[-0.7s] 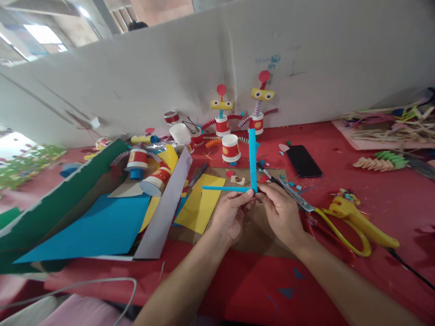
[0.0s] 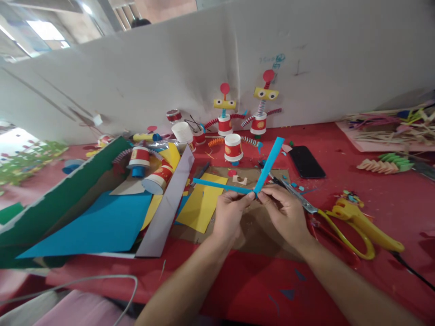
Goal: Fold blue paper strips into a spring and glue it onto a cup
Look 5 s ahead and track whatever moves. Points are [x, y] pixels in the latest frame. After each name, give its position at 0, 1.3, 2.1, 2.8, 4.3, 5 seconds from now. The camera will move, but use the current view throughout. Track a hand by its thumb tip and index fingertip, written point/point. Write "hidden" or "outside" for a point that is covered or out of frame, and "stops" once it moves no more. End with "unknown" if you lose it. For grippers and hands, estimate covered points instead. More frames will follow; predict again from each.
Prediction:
left hand: [257, 193]/[256, 195] [259, 191]/[265, 189] [262, 192]/[263, 187] [254, 189]/[256, 189] [260, 194]/[264, 192] [258, 195]/[254, 193]
right hand: [260, 195]/[256, 196] [261, 191]/[256, 182] [258, 194]/[254, 191] [256, 194]/[249, 191] [263, 187]/[263, 186] [259, 190]/[259, 190]

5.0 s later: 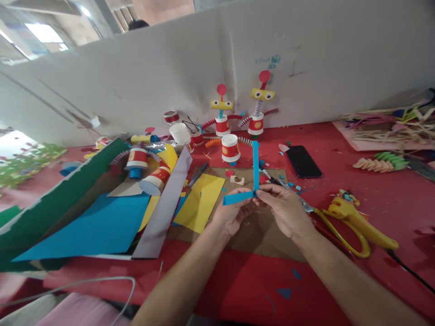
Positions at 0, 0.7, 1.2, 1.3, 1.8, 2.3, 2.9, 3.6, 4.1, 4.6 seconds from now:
right hand: [256, 190]/[256, 190] [254, 193]/[251, 186] [257, 189]/[255, 187] [257, 190]/[255, 188] [258, 189]/[254, 190] [273, 180]/[262, 184] [258, 189]/[254, 187] [255, 192]/[252, 182] [259, 191]/[252, 185] [255, 199]/[252, 190]

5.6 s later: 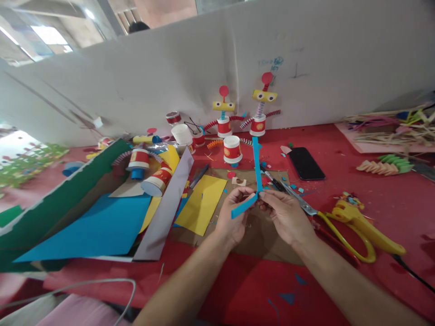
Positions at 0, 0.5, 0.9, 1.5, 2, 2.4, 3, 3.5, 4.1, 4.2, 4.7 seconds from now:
left hand: [258, 196]/[252, 193] [260, 194]/[251, 192] [255, 192]/[251, 191] [257, 193]/[255, 192] [261, 193]/[262, 193] [258, 194]/[257, 187] [256, 195]/[254, 189] stops
right hand: [259, 193]/[259, 194] [258, 195]/[254, 190] [255, 200]/[250, 189] [255, 196]/[250, 195] [258, 194]/[253, 199] [258, 194]/[254, 200] [257, 200]/[257, 187] [260, 197]/[257, 193] [259, 197]/[254, 193] stops

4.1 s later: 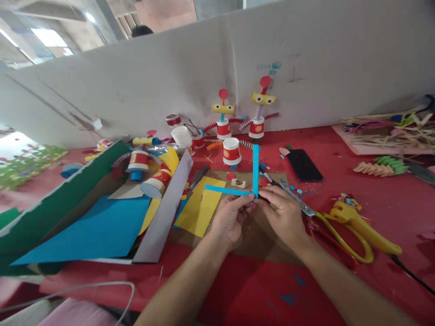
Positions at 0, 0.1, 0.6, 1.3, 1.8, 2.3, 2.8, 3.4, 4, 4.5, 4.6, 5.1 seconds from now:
left hand: [255, 194]/[252, 194] [255, 193]/[252, 194] [256, 195]/[253, 194] [257, 194]/[253, 193] [255, 195]/[250, 195] [259, 197]/[253, 195] [255, 196]/[252, 193] [257, 194]/[253, 193] [253, 193]/[250, 189] [258, 197]/[255, 190] [258, 197]/[255, 191] [259, 202]/[256, 198]

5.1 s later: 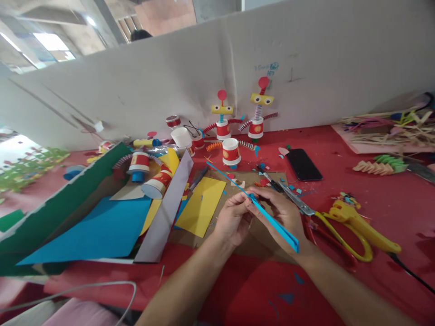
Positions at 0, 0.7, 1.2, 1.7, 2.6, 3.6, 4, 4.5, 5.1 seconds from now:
left hand: [258, 201]/[255, 198] [255, 194]/[253, 191] [261, 200]/[261, 191] [259, 197]/[259, 192] [261, 203]/[258, 202] [256, 195]/[256, 194] [249, 190]/[248, 188] [258, 195]/[256, 190] [258, 195]/[258, 192]
right hand: [252, 205]/[250, 190] [263, 198]/[250, 189] [261, 197]/[264, 188] [261, 195]/[266, 190] [259, 197]/[264, 190] [256, 195]/[254, 199] [253, 201]/[254, 193] [259, 195]/[259, 194] [258, 194]/[257, 195]

